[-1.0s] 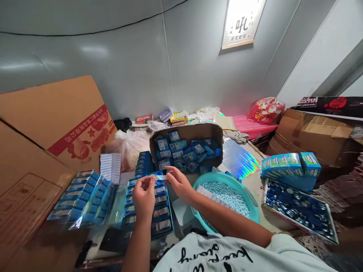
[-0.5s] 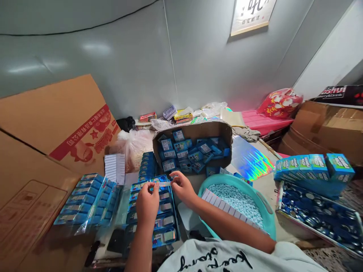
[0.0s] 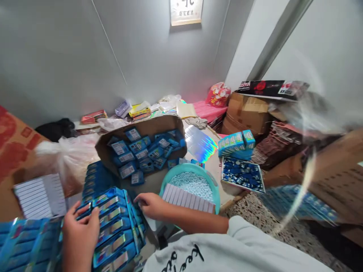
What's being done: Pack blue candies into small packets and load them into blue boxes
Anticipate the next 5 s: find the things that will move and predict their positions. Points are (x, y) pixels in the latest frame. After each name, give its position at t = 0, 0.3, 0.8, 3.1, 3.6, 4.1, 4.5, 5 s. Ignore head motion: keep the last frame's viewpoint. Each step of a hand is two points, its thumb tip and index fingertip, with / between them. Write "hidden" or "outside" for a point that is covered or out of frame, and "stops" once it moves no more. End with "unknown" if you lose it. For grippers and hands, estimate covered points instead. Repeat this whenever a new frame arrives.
holographic sticker sheet: (189, 200) (189, 204) (194, 186) (190, 176) (186, 199) (151, 190) (195, 220) (193, 246)
left hand: (99, 206)/(82, 200) (118, 213)/(111, 206) (173, 204)/(170, 193) (179, 194)/(174, 187) (169, 191)/(165, 186) (153, 195)/(114, 192) (167, 221)/(156, 233) (162, 246)/(159, 237)
right hand: (143, 203)/(135, 201) (198, 202)/(196, 195) (217, 181)/(211, 185) unknown

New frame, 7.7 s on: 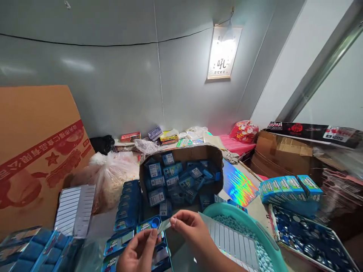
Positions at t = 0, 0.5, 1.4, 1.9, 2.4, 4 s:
small holographic sticker strip: (164, 226) (164, 209) (158, 219) (154, 222) (157, 220) (153, 219)
right hand: (169, 218)/(171, 225) (169, 227)/(163, 229) (173, 221)/(168, 194) (158, 227)/(159, 235) (162, 211)/(165, 215) (159, 213)/(162, 232)

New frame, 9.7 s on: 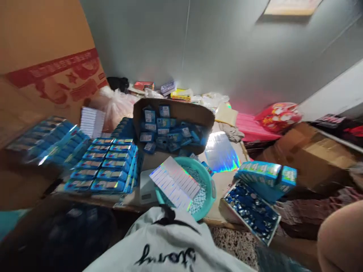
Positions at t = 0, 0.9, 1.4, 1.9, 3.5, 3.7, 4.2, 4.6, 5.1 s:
clear plastic bag: hidden hidden hidden hidden (58, 151) (1, 144) (34, 199) (71, 241) (69, 271)

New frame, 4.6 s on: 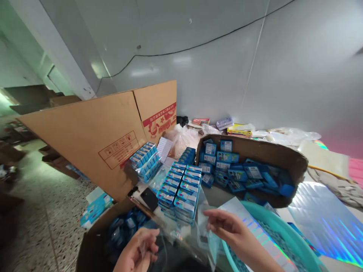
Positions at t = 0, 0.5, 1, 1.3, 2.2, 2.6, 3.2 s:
clear plastic bag: (181, 238) (184, 266) (191, 268) (180, 268) (118, 251) (126, 237) (143, 215)
right hand: (210, 225)/(204, 217) (215, 252)/(227, 263) (196, 267)/outside (185, 251)/(188, 271) (128, 259)/(122, 255) (134, 232)/(139, 224) (138, 214)/(139, 203)

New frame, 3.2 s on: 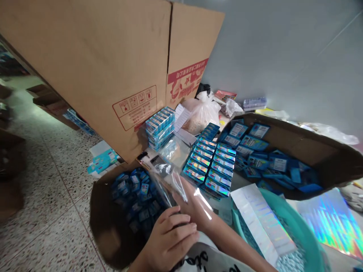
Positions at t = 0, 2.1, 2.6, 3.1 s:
clear plastic bag: (179, 193) hidden (169, 200) (170, 197)
blue box of candy packets: (221, 169) (219, 171) (221, 171) (233, 182)
right hand: (175, 192)/(170, 177) (217, 185)/(208, 182) (218, 186)/(210, 182) (230, 201)/(218, 200)

